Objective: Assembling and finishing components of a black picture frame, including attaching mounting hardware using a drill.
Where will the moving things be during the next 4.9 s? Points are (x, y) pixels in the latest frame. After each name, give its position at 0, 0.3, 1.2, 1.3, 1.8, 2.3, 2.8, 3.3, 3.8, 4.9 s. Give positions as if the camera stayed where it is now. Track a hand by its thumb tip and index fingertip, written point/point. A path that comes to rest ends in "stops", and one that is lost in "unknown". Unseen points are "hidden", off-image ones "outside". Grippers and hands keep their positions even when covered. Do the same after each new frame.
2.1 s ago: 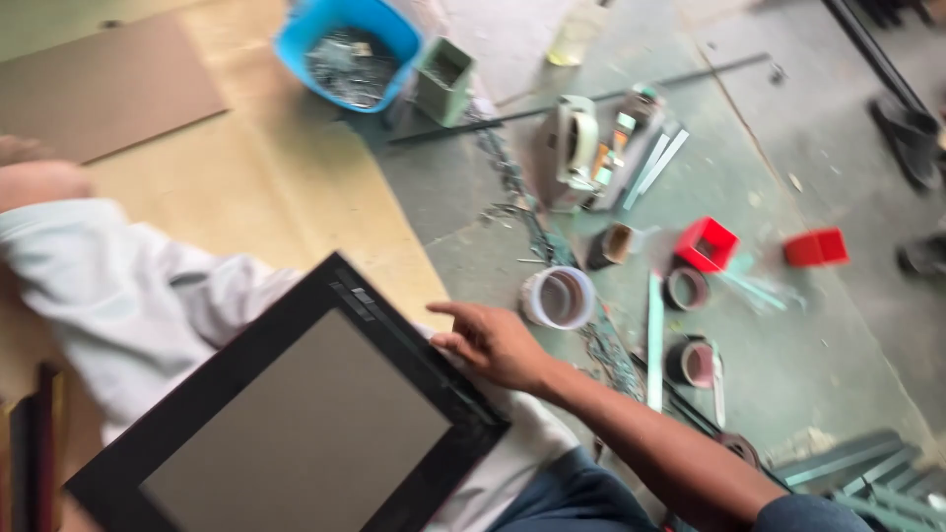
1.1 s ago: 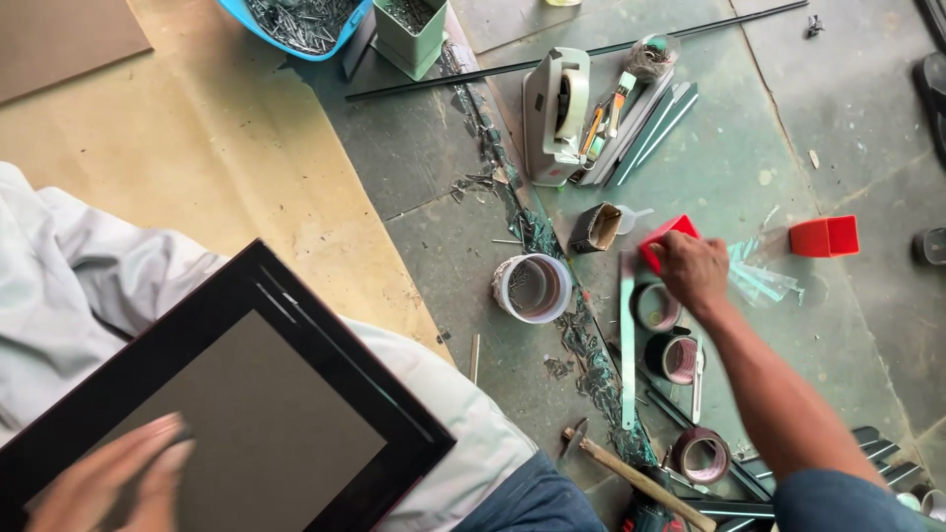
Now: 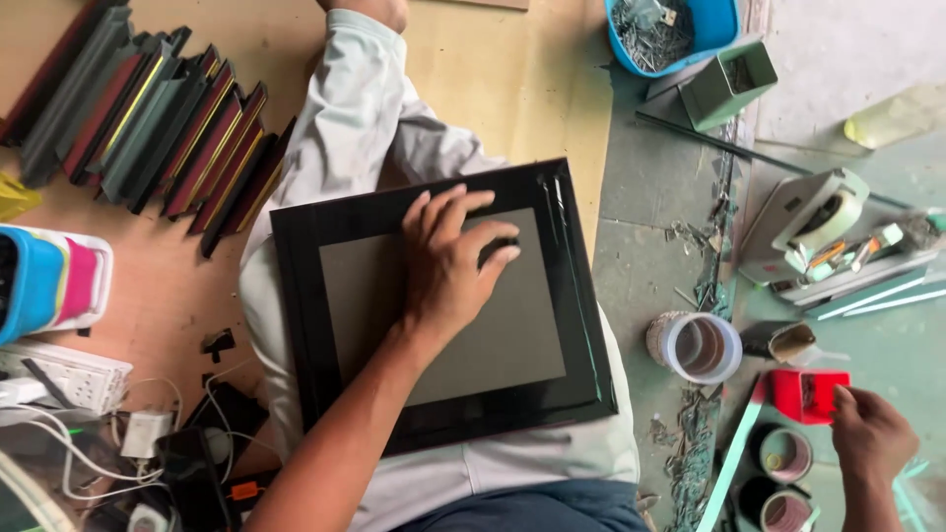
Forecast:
black picture frame: (440, 307) (434, 336) (425, 329) (423, 329) (427, 334) (436, 330) (434, 325) (433, 315) (433, 318) (432, 357)
wooden-handled hammer: outside outside outside outside outside outside outside outside outside (587, 270)
round translucent plastic cup: (695, 347) (695, 347) (695, 347) (695, 347) (695, 347) (695, 347) (673, 346) (684, 255) (701, 270) (701, 270)
small round black rubber foot: (507, 242) (508, 240) (520, 236) (518, 236) (524, 242) (528, 244) (528, 238) (521, 235) (523, 246) (523, 246)
left hand: (513, 255)/(508, 235) (516, 253)/(510, 231) (520, 250)/(514, 226) (520, 251)/(514, 227) (532, 262)/(526, 236) (526, 259)/(523, 237) (526, 256)/(522, 234) (523, 265)/(515, 235) (528, 272)/(498, 188) (533, 281)/(490, 197)
right hand: (831, 391)/(836, 395) (783, 336)/(780, 334) (543, 234)/(540, 237) (536, 239)/(534, 241) (538, 237)/(546, 243) (548, 250)/(553, 254) (655, 352)/(717, 305) (669, 264)/(722, 218) outside (616, 331)/(603, 285)

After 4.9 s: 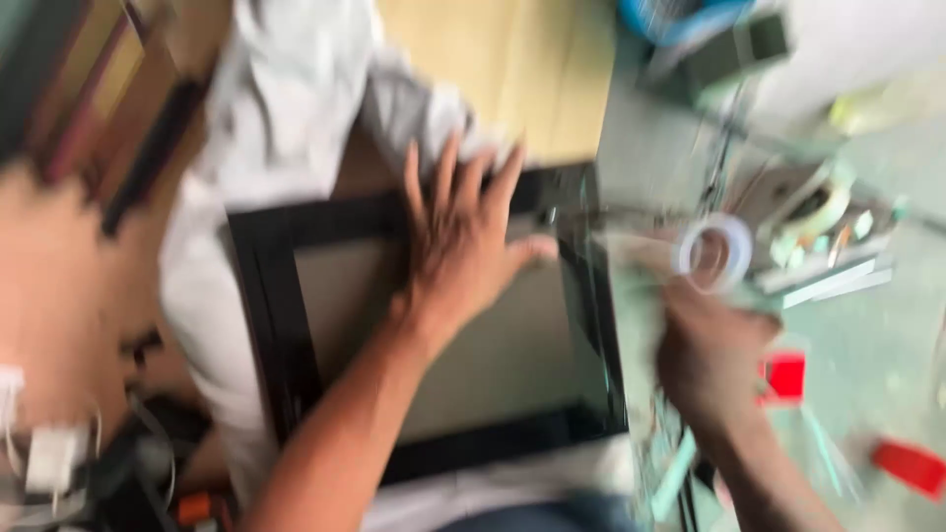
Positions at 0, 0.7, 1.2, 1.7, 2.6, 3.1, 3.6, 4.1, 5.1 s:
black picture frame: (429, 328) (469, 298) (446, 291) (443, 309) (429, 318) (422, 317) (431, 319) (424, 316) (478, 321)
cordless drill: hidden outside outside (759, 517) (757, 247) (785, 249) (738, 235) (739, 207) (702, 339)
wooden-handled hammer: (628, 248) (654, 401) (636, 435) stops
small round black rubber foot: (548, 216) (547, 207) (521, 190) (568, 211) (565, 216) (566, 215) (570, 213) (563, 202) (598, 211)
left hand: (555, 248)/(520, 137) (548, 249)/(561, 214) (511, 212)/(513, 190) (562, 226)/(565, 201) (560, 225)/(569, 204) (561, 222)/(568, 199) (571, 224)/(571, 201) (569, 219)/(575, 191) (643, 334)/(624, 262)
right hand: (637, 312)/(632, 260) (646, 430)/(662, 415) outside outside/(720, 527) (747, 317)/(734, 272) (857, 303)/(827, 266) (824, 293)/(807, 231) (721, 289)/(726, 241) (662, 358)/(667, 344)

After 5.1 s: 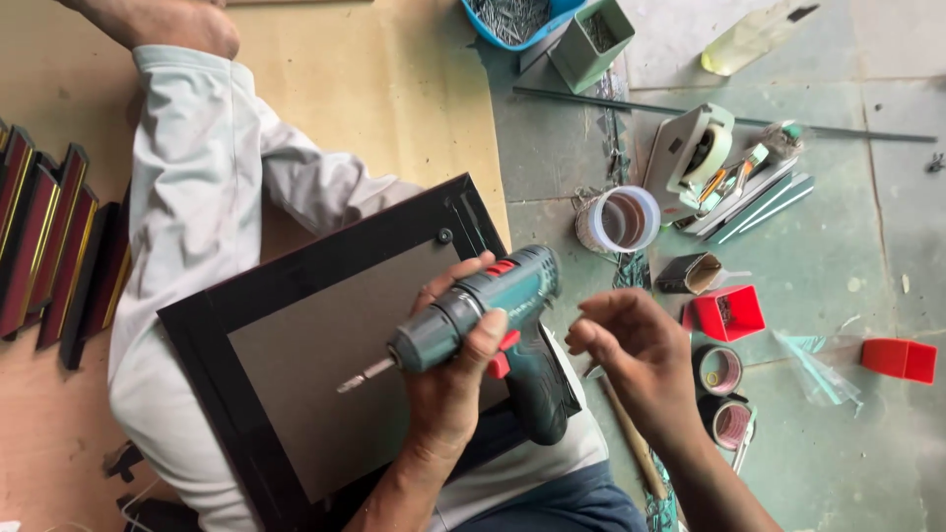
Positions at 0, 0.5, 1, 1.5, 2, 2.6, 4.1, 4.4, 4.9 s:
cordless drill: (488, 310) (487, 318) (481, 321) (493, 333) (492, 337) (493, 336) (493, 336) (497, 340) (505, 338)
left hand: (504, 321)/(482, 269) (497, 330)/(473, 277) (467, 322)/(457, 279) (494, 348)/(470, 288) (512, 358)/(475, 295) (519, 363)/(478, 298) (515, 352)/(475, 294) (526, 354)/(484, 295) (538, 363)/(491, 295)
right hand: (568, 334)/(575, 320) (555, 318)/(561, 320) (699, 426)/(706, 424) (577, 345)/(588, 325) (554, 338)/(565, 318) (559, 333)/(570, 319) (557, 330)/(562, 309) (558, 333)/(564, 312) (566, 332)/(569, 319)

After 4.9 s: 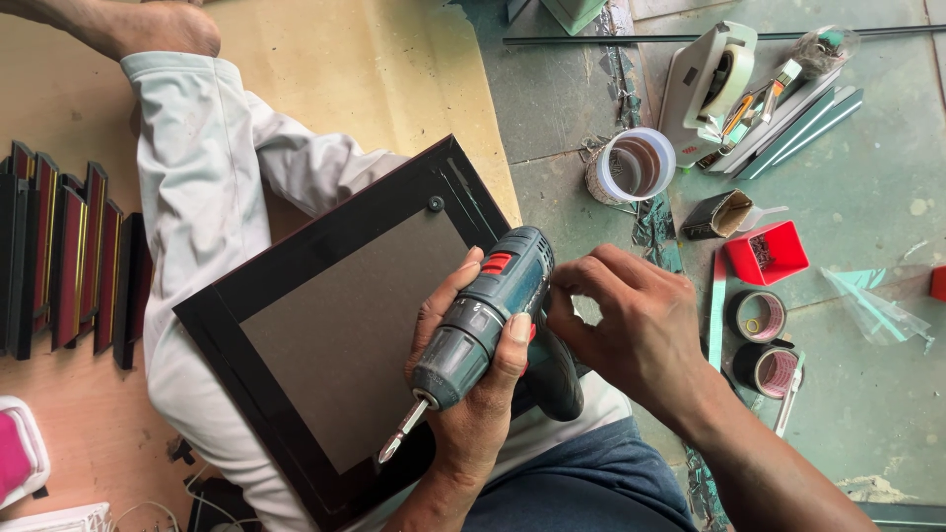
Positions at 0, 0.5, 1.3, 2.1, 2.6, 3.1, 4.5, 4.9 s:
cordless drill: (491, 310) (567, 308) (689, 154) (665, 185) (657, 187) (667, 206) (642, 215) (645, 213)
left hand: (524, 331)/(475, 269) (460, 329)/(488, 237) (489, 201)/(579, 137) (543, 243)/(583, 171) (571, 249)/(584, 181) (583, 261)/(596, 198) (637, 272)/(657, 246) (643, 272)/(653, 250)
right hand: (559, 298)/(559, 284) (589, 369)/(577, 305) (615, 237)/(627, 198) (613, 268)/(599, 228) (625, 264)/(613, 245) (615, 282)/(614, 252) (595, 289)/(594, 278) (592, 282)/(597, 251)

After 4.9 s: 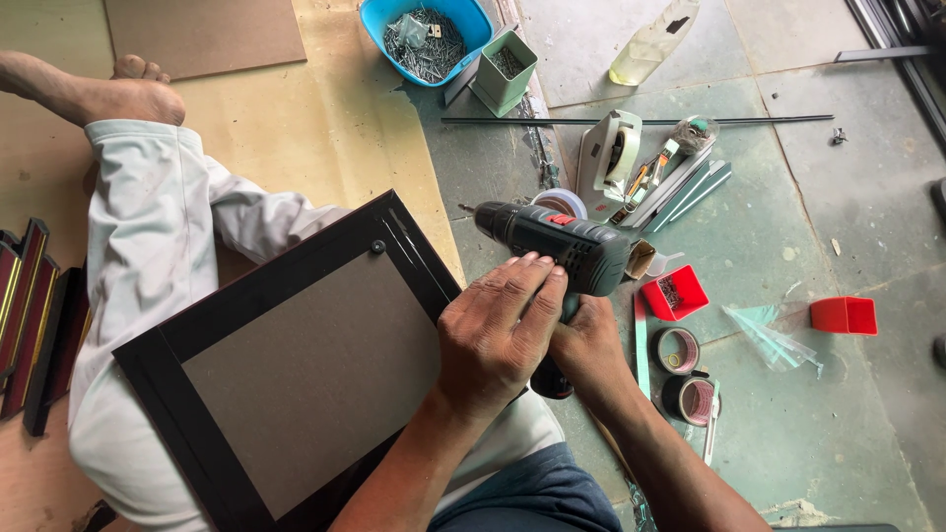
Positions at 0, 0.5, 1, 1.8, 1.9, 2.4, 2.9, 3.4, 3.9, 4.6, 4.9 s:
cordless drill: (565, 248) (564, 248) (556, 263) (501, 301) (472, 320) (428, 303) (422, 316) (416, 312) (416, 310) (405, 307) (403, 306)
thin metal nail: hidden hidden hidden hidden hidden hidden hidden hidden (590, 306) (464, 293) (455, 287)
left hand: (559, 288)/(563, 269) (551, 275)/(540, 270) (568, 293)/(558, 235) (451, 320)/(428, 285) (452, 318)/(452, 277) (408, 297)/(394, 282) (417, 302)/(403, 296) (401, 303)/(393, 296) (401, 298)/(392, 293) (394, 294)/(389, 290) (391, 294)/(386, 289)
right hand: (527, 310)/(529, 283) (526, 309)/(533, 279) (548, 322)/(532, 297) (526, 365)/(484, 355) (506, 381)/(480, 365) (621, 323)/(643, 308) (657, 346)/(661, 333) (631, 331)/(640, 332) (607, 294)/(606, 287) (472, 290)/(473, 282) (465, 286)/(463, 275)

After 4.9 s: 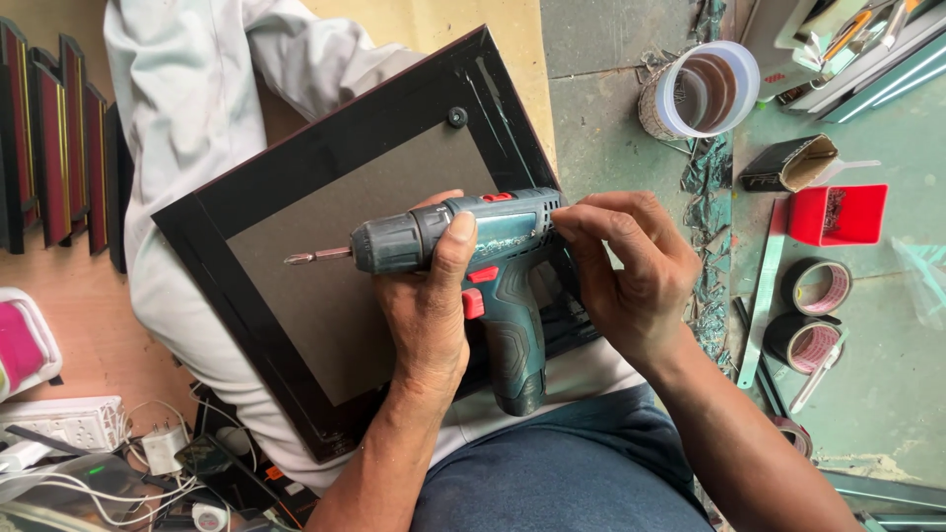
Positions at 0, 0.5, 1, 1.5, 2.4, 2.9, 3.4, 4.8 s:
cordless drill: (476, 236) (473, 236) (477, 235) (478, 238) (395, 349) (388, 353) (383, 357) (386, 363)
thin metal nail: (551, 222) (545, 217) (552, 225) (587, 230) (497, 327) (506, 310) hidden (475, 310)
left hand: (462, 225)/(458, 202) (463, 221)/(462, 204) (463, 224)/(462, 204) (450, 221)/(449, 215) (363, 356)/(340, 313) (333, 356)/(331, 331) (324, 363)/(340, 338) (339, 364)/(330, 340)
right hand: (564, 221)/(565, 210) (561, 217)/(558, 209) (566, 227)/(561, 220) (611, 228)/(611, 211) (523, 332)/(512, 328) (521, 319)/(512, 310) (506, 304)/(495, 302) (485, 319)/(490, 302)

